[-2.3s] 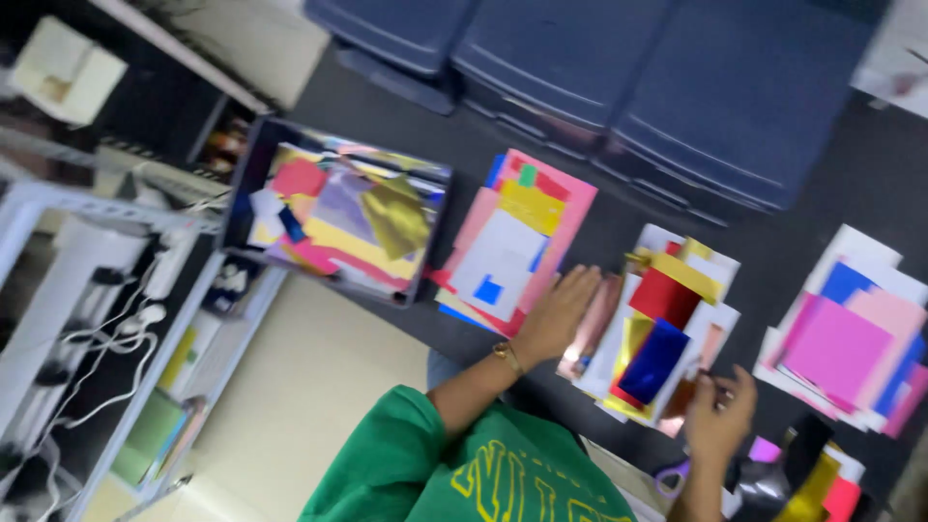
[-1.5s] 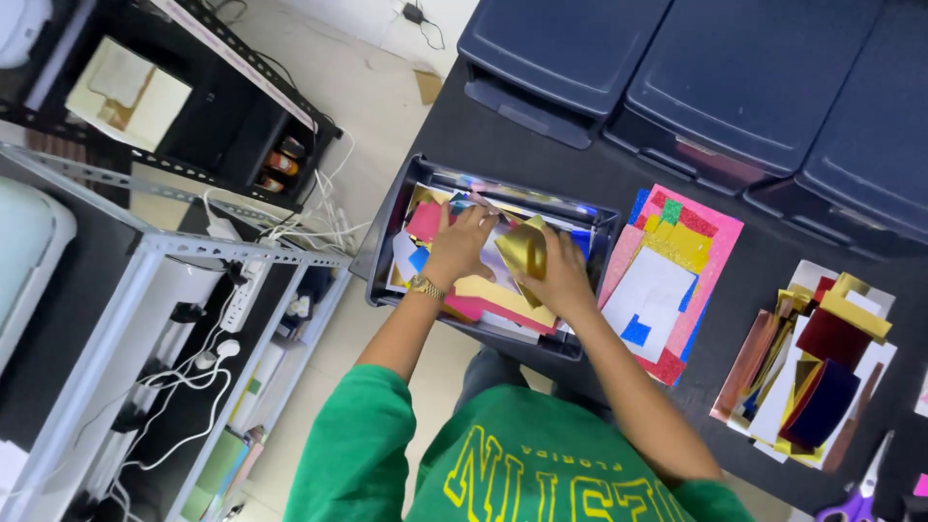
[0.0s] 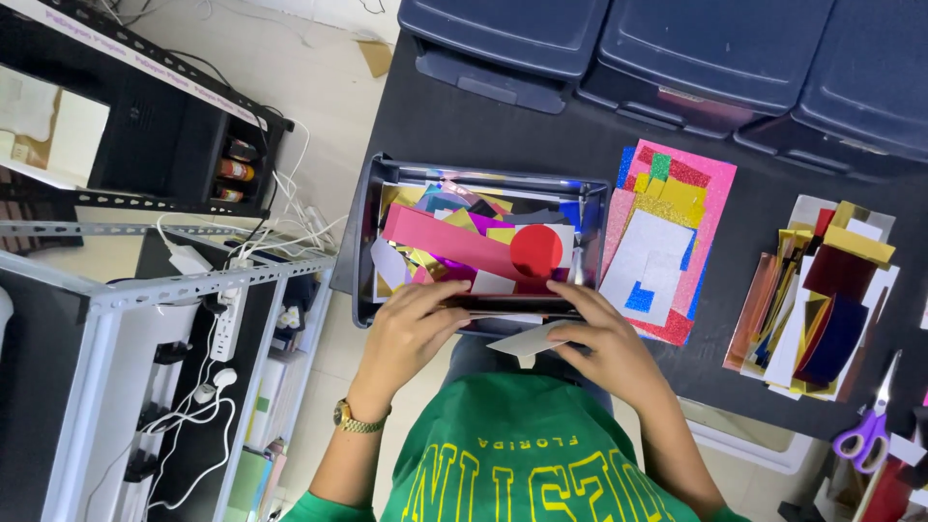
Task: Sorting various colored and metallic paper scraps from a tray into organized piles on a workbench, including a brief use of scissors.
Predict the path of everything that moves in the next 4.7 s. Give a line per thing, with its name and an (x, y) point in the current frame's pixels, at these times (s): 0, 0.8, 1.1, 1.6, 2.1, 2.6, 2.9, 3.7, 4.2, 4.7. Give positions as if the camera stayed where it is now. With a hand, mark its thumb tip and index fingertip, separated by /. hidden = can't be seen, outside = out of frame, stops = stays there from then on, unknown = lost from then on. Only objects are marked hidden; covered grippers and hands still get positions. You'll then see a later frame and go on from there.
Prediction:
bunch of gold and silver foil sheets: (505, 313) (523, 265) (509, 284) (526, 259) (495, 253) (485, 268) (480, 271) (313, 301) (332, 288) (420, 243)
black rectangular card: hidden hidden hidden hidden hidden hidden hidden (508, 273) (587, 201) (877, 328)
left hand: (464, 315)/(466, 317) (449, 276)/(433, 245) (424, 274)/(406, 248) (394, 265)/(328, 241) (450, 276)/(431, 252) (459, 287)/(432, 253) (457, 298)/(442, 265) (330, 330)/(272, 330) (344, 319)/(290, 311) (423, 289)/(399, 259)
right hand: (555, 345)/(548, 340) (608, 275)/(613, 269) (595, 283)/(599, 279) (607, 285)/(610, 285) (597, 285)/(599, 279) (524, 299)/(533, 279) (501, 309)/(527, 271) (520, 272)/(516, 233) (623, 207)/(625, 184) (896, 360)/(905, 346)

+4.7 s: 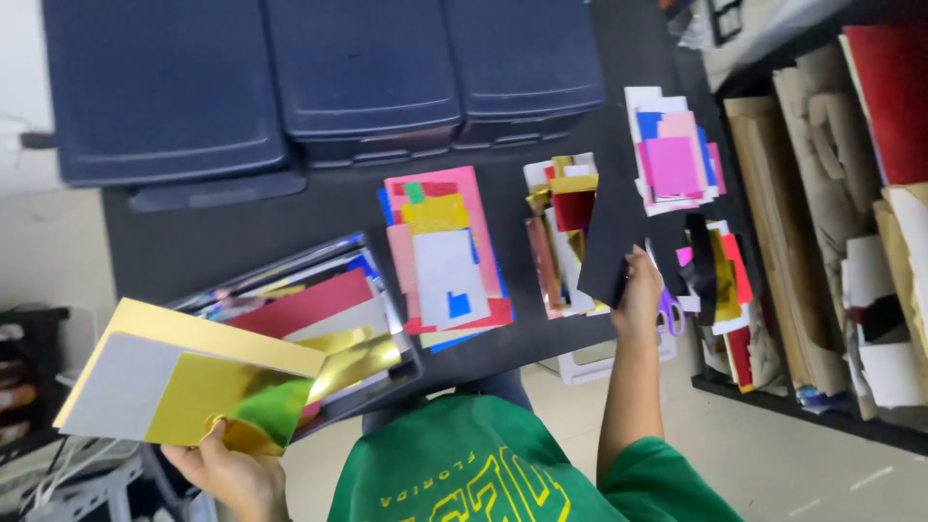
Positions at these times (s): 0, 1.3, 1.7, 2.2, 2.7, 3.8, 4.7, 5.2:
bunch of gold and silver foil sheets: (196, 383) (591, 243) (590, 244) (615, 240) (595, 242) (600, 227) (618, 224) (587, 236)
black rectangular card: (612, 239) (689, 161) stops
left hand: (222, 424)/(176, 412) (588, 258)/(563, 235) (580, 261)/(551, 234) (566, 272)/(532, 244) (504, 319)/(469, 285) (580, 269)/(557, 241) (662, 236)/(618, 216) (588, 253)/(567, 242)
right hand: (629, 256)/(631, 242) (619, 256)/(616, 245) (617, 262)/(622, 241) (571, 261)/(571, 226) (547, 247)/(556, 208) (599, 235)/(615, 222) (663, 206)/(642, 196) (692, 214)/(681, 201)

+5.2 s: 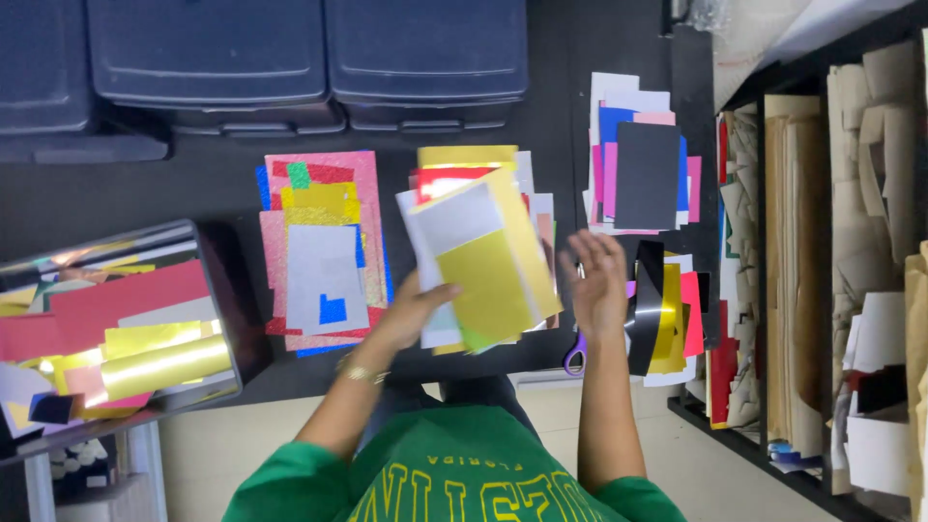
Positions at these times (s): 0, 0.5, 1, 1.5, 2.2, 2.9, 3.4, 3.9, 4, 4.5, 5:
bunch of gold and silver foil sheets: (478, 261) (461, 348) (658, 182) (627, 174) (613, 156) (564, 187) hidden hidden hidden hidden hidden
left hand: (469, 283)/(459, 263) (451, 375)/(447, 365) (515, 249)/(487, 206) (522, 247)/(501, 207) (518, 246)/(497, 205) (515, 245)/(493, 206) (507, 247)/(485, 205) (465, 250)/(433, 224) (459, 260)/(430, 240) (475, 267)/(436, 245) (476, 271)/(437, 247)
right hand: (608, 257)/(603, 237) (485, 362)/(490, 324) (623, 209)/(678, 206) (608, 201)/(654, 194) (596, 184)/(632, 178) (561, 218)/(585, 191) (558, 216)/(539, 227) (546, 250)/(560, 237) (544, 252)/(554, 235) (546, 254)/(568, 242) (548, 259)/(567, 240)

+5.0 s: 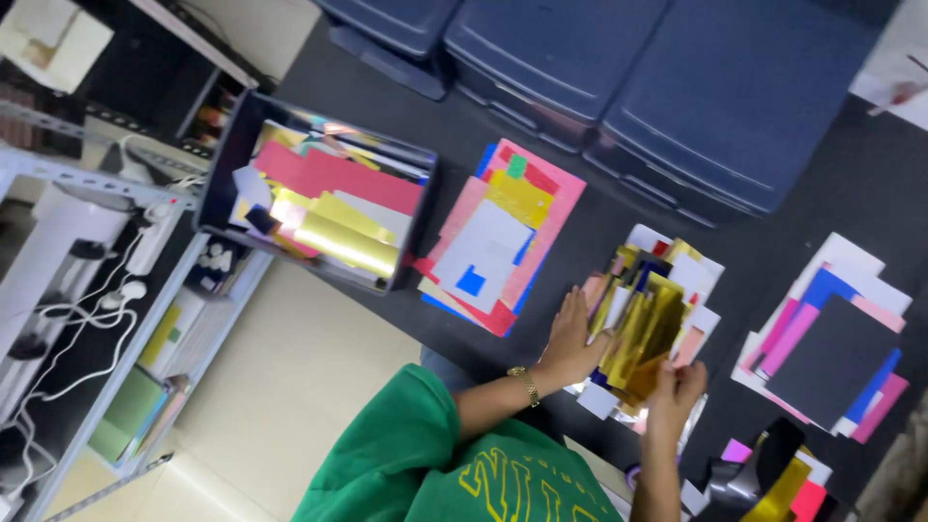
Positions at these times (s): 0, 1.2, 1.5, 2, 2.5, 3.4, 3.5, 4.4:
bunch of long gold foil strips: (345, 244) (202, 151) (182, 174) (195, 184) (250, 196) (252, 200) (266, 203) (125, 198)
small gold foil rectangle: (348, 216) (334, 202) (336, 202) (346, 210) (266, 194) (272, 188) hidden hidden
rose-gold foil strip: hidden (305, 224) (305, 224) (305, 224) (305, 224) (331, 168) (308, 182) (134, 207)
left hand: (607, 331)/(582, 290) (212, 170)/(209, 129) (180, 180)/(174, 152) (188, 184)/(187, 158) (236, 187)/(224, 160) (231, 198)/(224, 179) (242, 196)/(240, 176) (123, 197)/(96, 184)
right hand: (669, 366)/(698, 363) (334, 207)/(368, 191) (334, 218)/(363, 170) (356, 203)/(375, 181) (294, 177)/(289, 169) (315, 199)/(327, 185) (294, 208)/(307, 195) (339, 254)/(338, 210)

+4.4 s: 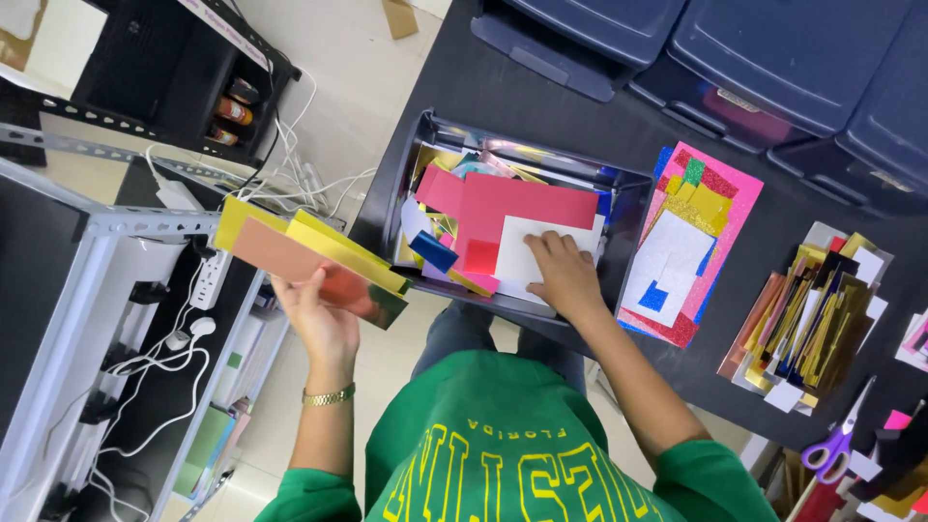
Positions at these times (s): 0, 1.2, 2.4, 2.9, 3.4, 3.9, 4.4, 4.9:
bunch of long gold foil strips: (310, 264) (354, 259) (363, 259) (417, 254) (489, 272) (482, 312) (389, 300) (367, 282)
rose-gold foil strip: (315, 271) (349, 266) (362, 267) (413, 264) (485, 264) (476, 317) (377, 300) (363, 289)
red foil sheet with white back: (545, 251) (543, 272) (568, 268) (603, 251) (520, 329) (574, 316) (424, 320) (420, 290)
red foil strip with white back: (480, 257) (480, 257) (480, 257) (480, 257) (485, 258) (488, 259) (491, 259) (505, 238)
left hand: (320, 267)/(283, 254) (361, 263)/(333, 248) (372, 266)/(344, 252) (411, 260)/(395, 235) (484, 285)/(499, 275) (472, 321)/(471, 291) (391, 318)/(377, 296) (370, 303)/(347, 271)
right hand: (534, 289)/(527, 241) (519, 269)/(528, 226) (504, 278)/(515, 249) (644, 232)/(655, 212) (522, 284)/(519, 266) (597, 268)/(597, 256) (514, 272)/(523, 223) (533, 251)/(525, 238)

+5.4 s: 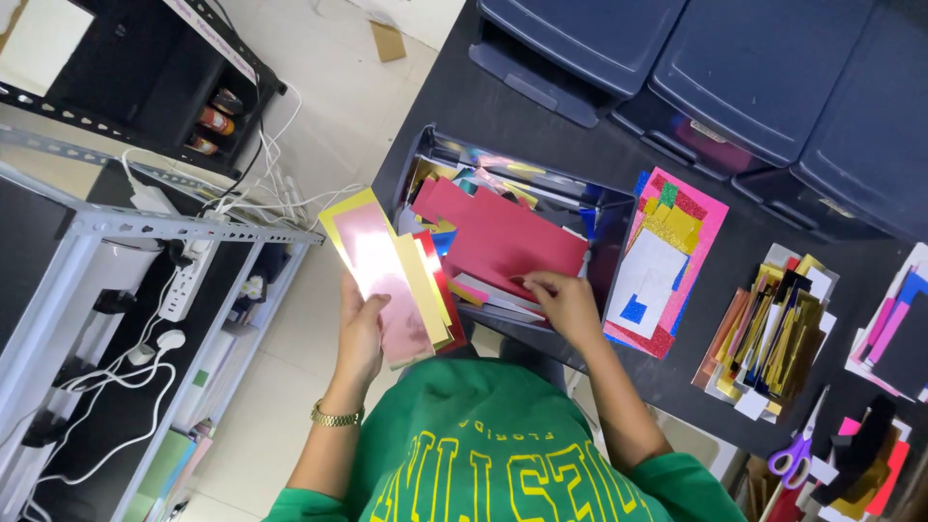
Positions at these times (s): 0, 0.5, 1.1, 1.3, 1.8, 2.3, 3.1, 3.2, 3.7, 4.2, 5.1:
bunch of long gold foil strips: (389, 278) (393, 281) (386, 280) (386, 279) (395, 276) (457, 271) (567, 261) (598, 264) (764, 365) outside (882, 330)
red foil sheet with white back: (441, 290) (444, 293) (441, 292) (441, 290) (448, 287) (504, 261) (620, 274) (644, 279) (793, 398) outside (904, 356)
red foil strip with white back: (493, 277) (492, 278) (489, 283) (490, 284) (508, 279) (451, 275) (567, 256) (603, 251) (780, 357) outside (901, 330)
left hand: (391, 294)/(356, 250) (395, 301)/(379, 263) (390, 302)/(367, 260) (390, 300)/(368, 259) (396, 294)/(368, 252) (456, 275)/(448, 239) (546, 263)/(559, 236) (583, 285)/(588, 252) (760, 377)/(761, 338) (840, 367)/(862, 329) (824, 354)/(844, 325)
right hand: (529, 285)/(521, 275) (512, 290)/(519, 258) (506, 297)/(509, 270) (502, 303)/(506, 269) (521, 285)/(517, 265) (493, 312)/(470, 313) (565, 330)/(557, 336) (586, 333)/(576, 334) (760, 384)/(780, 360) (922, 376)/outside (868, 344)/(899, 335)

